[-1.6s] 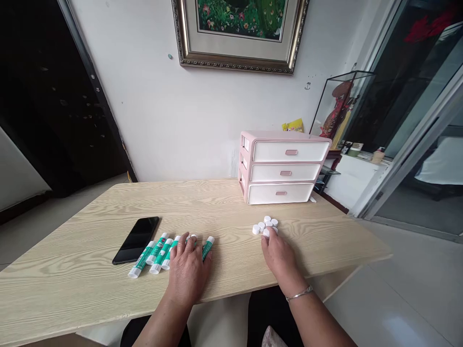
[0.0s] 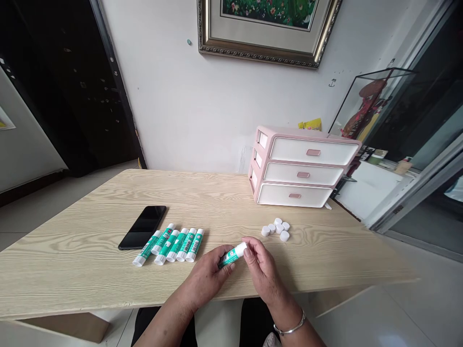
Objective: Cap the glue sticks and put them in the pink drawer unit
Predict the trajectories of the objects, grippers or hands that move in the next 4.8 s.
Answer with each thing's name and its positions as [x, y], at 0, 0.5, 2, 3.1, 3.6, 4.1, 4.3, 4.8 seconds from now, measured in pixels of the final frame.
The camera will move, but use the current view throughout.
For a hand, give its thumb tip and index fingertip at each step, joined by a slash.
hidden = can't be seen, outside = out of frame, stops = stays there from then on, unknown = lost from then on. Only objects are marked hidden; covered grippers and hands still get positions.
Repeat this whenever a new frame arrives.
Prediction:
green and white glue stick: [231, 255] [230, 257] [212, 259] [244, 233] [241, 236] stops
white glue stick cap: [242, 249] [240, 251] [216, 256] [248, 226] [249, 226] [249, 226] [249, 226] hidden
green and white glue stick: [195, 245] [195, 245] [195, 245] [195, 245] [195, 245] [202, 241] [210, 240] [220, 241]
white glue stick cap: [265, 230] [265, 230] [265, 230] [264, 235] [265, 237] [263, 237] [259, 241] [241, 230]
left hand: [235, 263]/[239, 254] [235, 265]/[238, 256] [219, 251]/[215, 272] [241, 240]/[244, 233] [221, 237]/[219, 233] [203, 242]/[199, 243] [213, 243]/[209, 245] [225, 245]/[226, 238]
right hand: [246, 250]/[241, 241] [242, 254]/[238, 243] [251, 247]/[246, 242] [266, 238]/[258, 230] [265, 238]/[259, 231] [263, 239]/[256, 231] [259, 241]/[250, 232] [243, 231]/[241, 223]

